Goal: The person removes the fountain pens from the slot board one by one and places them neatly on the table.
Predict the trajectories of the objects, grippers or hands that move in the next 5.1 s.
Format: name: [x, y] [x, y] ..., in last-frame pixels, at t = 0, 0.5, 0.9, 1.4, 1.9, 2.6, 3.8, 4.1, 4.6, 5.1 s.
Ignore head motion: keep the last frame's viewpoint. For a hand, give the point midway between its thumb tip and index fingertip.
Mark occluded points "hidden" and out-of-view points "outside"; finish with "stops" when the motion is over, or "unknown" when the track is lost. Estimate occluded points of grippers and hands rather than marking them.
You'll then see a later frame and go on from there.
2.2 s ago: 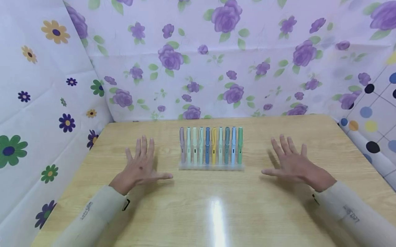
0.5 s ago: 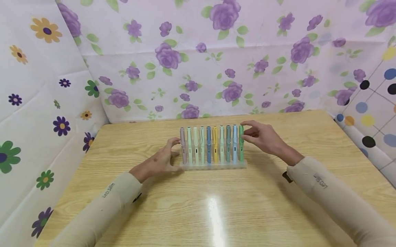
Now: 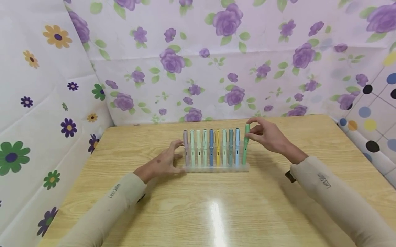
green fountain pen: [246, 144] [253, 145] [257, 151] [257, 155] [259, 160] stops
light blue fountain pen: [238, 146] [238, 146] [238, 146] [238, 146] [238, 146] [238, 146] [238, 146] [237, 148] [240, 144] [251, 142]
right hand: [243, 130] [250, 129] [252, 134] [252, 138] [252, 144] [252, 146] [237, 128] [234, 132] [237, 130] [245, 125]

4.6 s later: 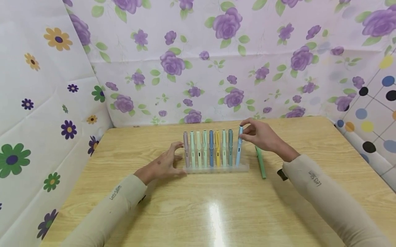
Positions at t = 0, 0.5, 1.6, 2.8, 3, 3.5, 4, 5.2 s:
light blue fountain pen: [239, 145] [251, 144] [266, 155] [265, 159] stops
right hand: [237, 132] [245, 126] [258, 137] [258, 144] [257, 144] [257, 145] [257, 136] [232, 130]

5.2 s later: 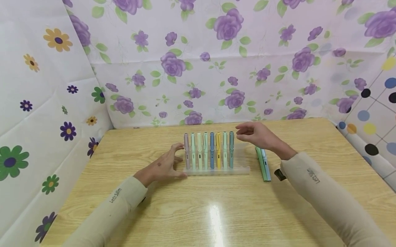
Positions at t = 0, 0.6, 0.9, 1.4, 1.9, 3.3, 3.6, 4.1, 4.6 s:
gray-teal fountain pen: [231, 150] [233, 150] [234, 149] [245, 148] [259, 150] [273, 161] [272, 164] [273, 165] [270, 163]
right hand: [233, 132] [229, 136] [232, 132] [240, 129] [251, 130] [265, 144] [264, 147] stops

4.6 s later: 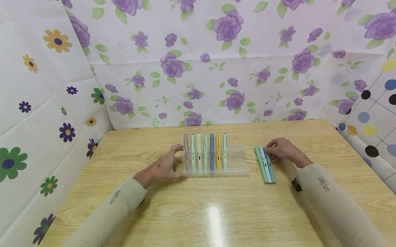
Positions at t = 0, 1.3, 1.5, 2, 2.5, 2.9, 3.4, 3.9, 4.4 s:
pale mint fountain pen: [225, 152] [225, 152] [225, 152] [225, 152] [225, 152] [225, 152] [231, 147] [253, 147] [265, 145]
right hand: [261, 148] [254, 139] [246, 136] [226, 133] [221, 137] [221, 138] [228, 131] [247, 127] [260, 125]

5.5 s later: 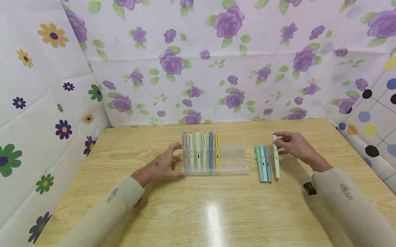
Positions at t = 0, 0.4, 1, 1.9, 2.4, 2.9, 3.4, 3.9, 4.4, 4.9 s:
pale mint fountain pen: [276, 156] [277, 157] [275, 161] [273, 161] [273, 162] [271, 163] [271, 162] [272, 162] [272, 155] [272, 155]
right hand: [269, 137] [269, 138] [268, 142] [267, 144] [267, 146] [265, 146] [265, 147] [265, 147] [266, 139] [249, 132]

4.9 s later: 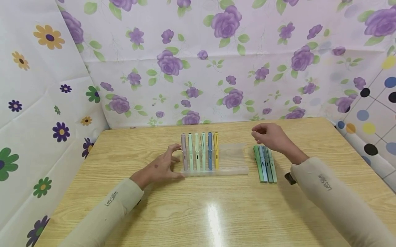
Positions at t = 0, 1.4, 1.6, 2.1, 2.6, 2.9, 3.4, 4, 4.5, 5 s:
yellow fountain pen: [217, 151] [217, 151] [218, 151] [230, 146] [247, 144] [258, 144] [267, 147] [277, 153] [279, 160] [279, 162]
right hand: [248, 132] [213, 137] [214, 138] [224, 129] [241, 125] [251, 124] [261, 127] [269, 133] [270, 140] [271, 144]

